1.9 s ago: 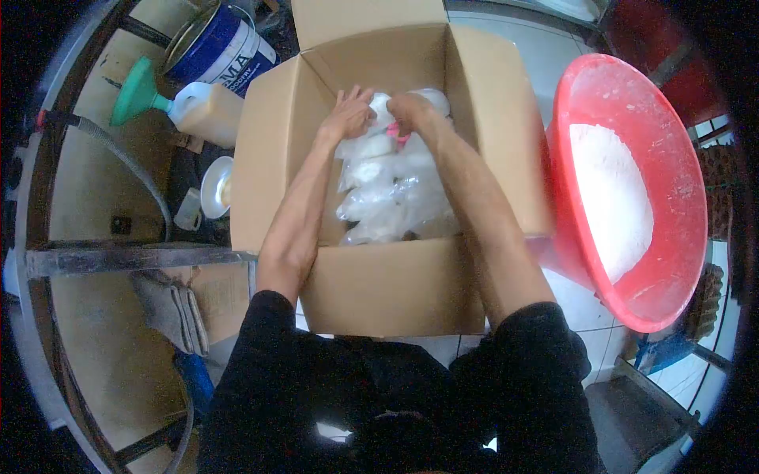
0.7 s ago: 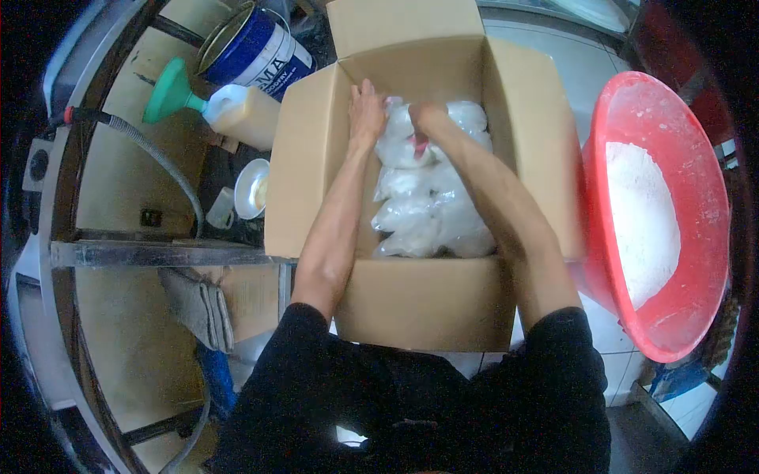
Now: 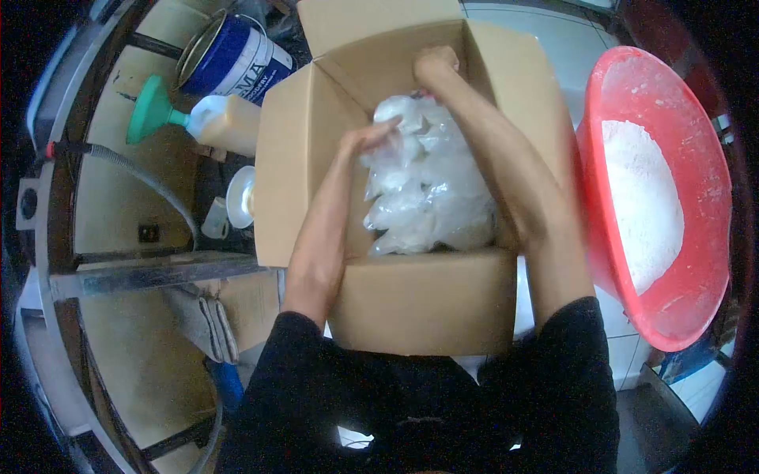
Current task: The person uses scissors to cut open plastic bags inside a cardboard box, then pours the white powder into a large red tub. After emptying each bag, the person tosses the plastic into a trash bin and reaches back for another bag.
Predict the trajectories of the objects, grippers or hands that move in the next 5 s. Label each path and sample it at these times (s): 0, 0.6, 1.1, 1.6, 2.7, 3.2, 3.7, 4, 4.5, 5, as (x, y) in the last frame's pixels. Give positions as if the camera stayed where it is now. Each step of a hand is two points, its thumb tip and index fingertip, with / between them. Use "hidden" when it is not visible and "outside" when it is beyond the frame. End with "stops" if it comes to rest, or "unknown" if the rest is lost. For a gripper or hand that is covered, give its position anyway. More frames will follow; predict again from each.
pink-handled scissors: (421, 94) (422, 58) (416, 48) hidden hidden (471, 120) (453, 120) (464, 114) (436, 126) (468, 109)
clear bag of white powder: (441, 136) (461, 137) (457, 136) (443, 137) (456, 142) (431, 139) (422, 137) (416, 124) (399, 115) (437, 136)
left hand: (397, 129)/(391, 134) (456, 158)/(452, 130) (465, 136)/(462, 131) (451, 122)/(448, 107) (467, 115)/(468, 110) (439, 112)/(443, 104) (437, 111)/(443, 101) (430, 94)/(427, 93) (408, 70)/(411, 76) (421, 113)/(432, 118)
right hand: (427, 80)/(427, 78) (436, 54)/(439, 44) (429, 51)/(439, 32) (456, 61)/(453, 56) (468, 81)/(472, 80) (456, 92)/(460, 90) (447, 80)/(449, 92) (450, 92)/(456, 97) (440, 130)/(442, 114) (461, 87)/(462, 87)

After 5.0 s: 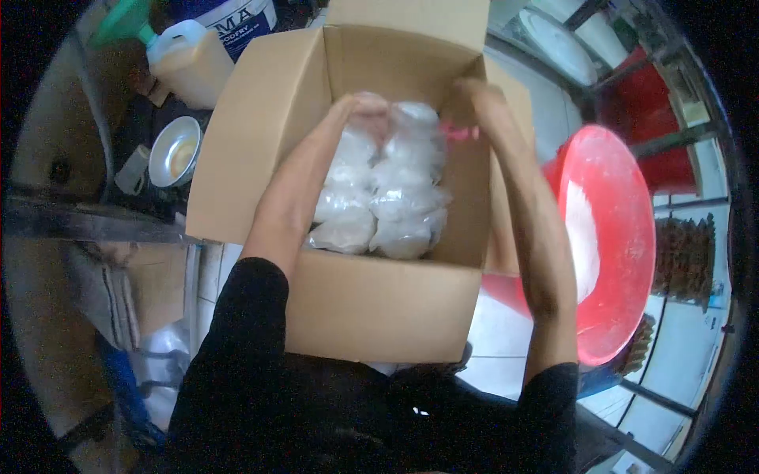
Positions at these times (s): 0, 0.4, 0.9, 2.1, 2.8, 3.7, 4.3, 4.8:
pink-handled scissors: (451, 130) (432, 117) (408, 102) hidden (398, 108) (400, 112) (374, 115) (392, 105)
clear bag of white powder: (360, 105) (361, 103) (372, 108) (385, 112) (385, 114) (383, 109) (389, 102) (399, 110)
left hand: (396, 117)/(400, 125) (375, 122)/(376, 108) (367, 121)/(369, 116) (373, 98)/(377, 88) (374, 90)/(376, 88) (368, 78)/(364, 73) (375, 64)/(371, 62) (396, 103)/(391, 95)
right hand: (454, 109)/(453, 109) (422, 102)/(424, 101) (416, 94)/(417, 87) (420, 102)/(422, 102) (406, 101)/(405, 90) (401, 99)/(400, 87) (380, 123)/(381, 107) (459, 62)/(460, 62)

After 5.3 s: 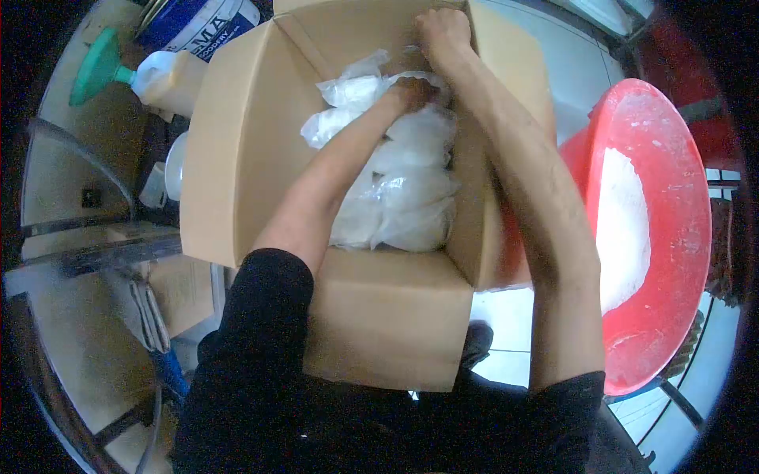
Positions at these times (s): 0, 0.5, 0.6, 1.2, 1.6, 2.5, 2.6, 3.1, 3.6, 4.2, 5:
pink-handled scissors: (398, 64) (418, 48) (419, 47) (420, 53) (424, 56) hidden hidden hidden (437, 80) (439, 80) (429, 73)
clear bag of white powder: (425, 88) (426, 86) (429, 85) (425, 87) (427, 91) (410, 92) (408, 91) (411, 91) (416, 91) (400, 87) (387, 86)
left hand: (432, 99)/(434, 92) (411, 76)/(418, 67) (408, 74)/(412, 67) (408, 82)/(408, 78) (424, 78)/(425, 72) (408, 77)/(413, 70) (407, 77)/(412, 71) (417, 64)/(420, 58) (426, 63)/(428, 57) (415, 59)/(416, 52) (403, 51)/(397, 48)
right hand: (425, 29)/(427, 32) (430, 29)/(431, 31) (429, 31)/(431, 31) (426, 47)/(433, 33) (427, 52)/(433, 35) (424, 36)/(432, 37) (420, 39)/(427, 33) (436, 64)/(438, 48) (425, 77)/(423, 51) (423, 59)/(428, 53) (419, 69)/(424, 58)

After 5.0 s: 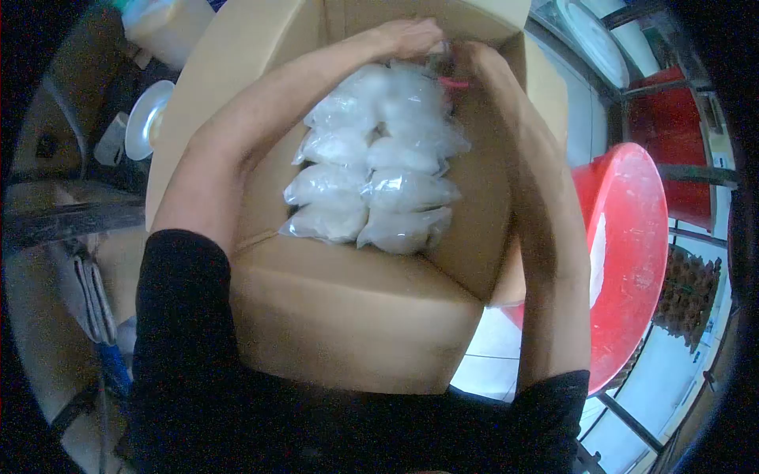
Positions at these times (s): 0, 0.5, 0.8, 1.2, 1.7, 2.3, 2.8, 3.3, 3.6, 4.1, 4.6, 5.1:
pink-handled scissors: (452, 82) (442, 85) (428, 85) (467, 80) (222, 57) (56, 311) (73, 289) stops
clear bag of white powder: (409, 191) (409, 191) (409, 191) (409, 191) (409, 191) (409, 191) (405, 192) (428, 208) (501, 222) (652, 240) (641, 265) (645, 286)
clear bag of white powder: (417, 85) (407, 73) (401, 66) (412, 72) hidden hidden (441, 99) (441, 99) hidden hidden hidden hidden
left hand: (437, 53)/(428, 48) (442, 37)/(430, 28) (439, 31)/(430, 25) (442, 35)/(417, 26) (237, 95)/(304, 18) (48, 301)/(55, 309) (56, 280)/(44, 274) (193, 224)/(185, 186) (379, 212)/(409, 118) (631, 181)/(635, 149) (701, 298)/(716, 294) (705, 309)/(716, 295)
right hand: (446, 77)/(451, 66) (433, 67)/(442, 76) (419, 73)/(426, 74) (470, 60)/(481, 62) (251, 123)/(234, 73) (377, 166)/(394, 129) (378, 177)/(380, 180) (420, 176)/(413, 166) (556, 218)/(557, 200) (720, 291)/(712, 279) (652, 279)/(658, 268) (699, 295)/(700, 273)

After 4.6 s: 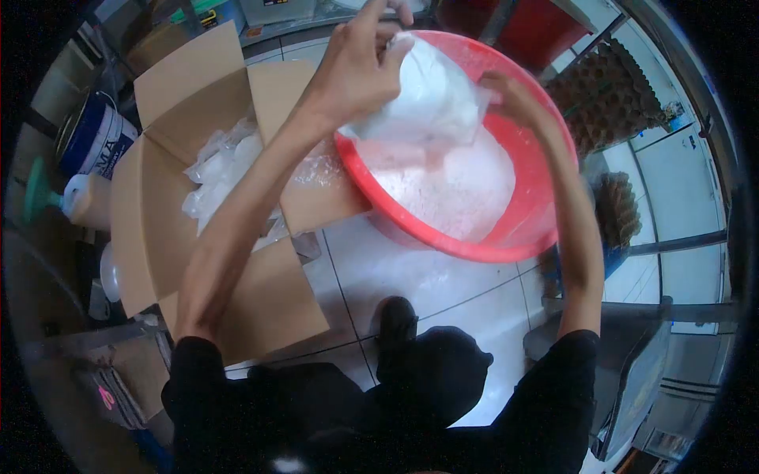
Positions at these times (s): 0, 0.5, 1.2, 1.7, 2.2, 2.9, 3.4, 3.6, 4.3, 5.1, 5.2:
clear bag of white powder: (421, 97) (416, 105) (441, 103) (456, 76) (452, 61) (452, 62) (510, 38) (529, 78) (495, 126) (564, 147) (572, 150)
gray trash bin lid: (634, 385) (634, 385) (634, 385) (634, 385) (647, 388) (705, 352) (691, 335) stops
left hand: (400, 34)/(400, 9) (435, 29)/(432, 8) (406, 82)/(403, 94) (422, 28)/(407, 13) outside outside outside (573, 28)/(548, 9) (445, 42)/(444, 34) (366, 3)/outside (345, 4)/outside
right hand: (487, 97)/(481, 83) (461, 37)/(452, 28) (500, 54)/(476, 52) (515, 61)/(512, 69) (623, 365)/(631, 369) unknown

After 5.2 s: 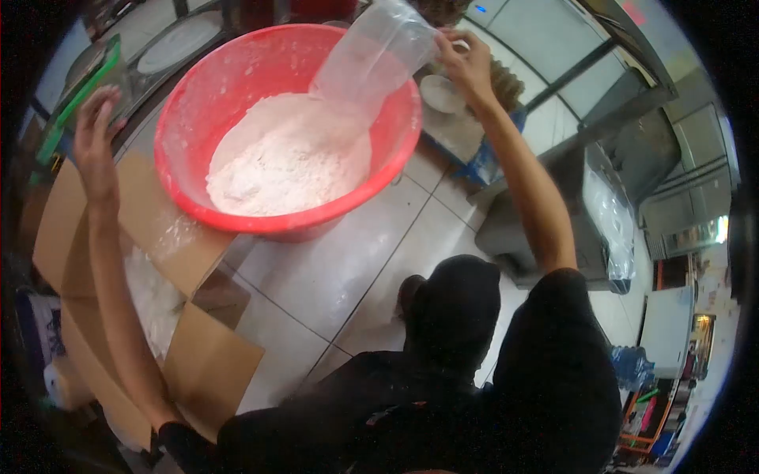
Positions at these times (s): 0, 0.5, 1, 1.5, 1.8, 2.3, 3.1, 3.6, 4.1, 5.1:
clear bag of white powder: (374, 59) (642, 159) (608, 205) hidden hidden hidden hidden hidden hidden hidden
clear bag of white powder: hidden hidden hidden (162, 331) (163, 327) (158, 328) (165, 326) (156, 332) (160, 321) (179, 80)
left hand: (104, 106)/(109, 87) (85, 275)/(84, 265) (123, 325)/(123, 315) (160, 368)/(151, 355) (169, 343)/(156, 341) (151, 336)/(148, 336) (167, 344)/(162, 345) (145, 337)/(135, 342) (164, 346)/(158, 348) unknown
right hand: (443, 37)/(447, 40) (657, 228)/(652, 222) (623, 220)/(623, 217) (563, 221)/(559, 206) (467, 187)/(462, 166) (329, 225)/(313, 214) (249, 224)/(240, 216) (242, 250)/(233, 240) (382, 207)/(364, 194) (254, 128)/(224, 101)

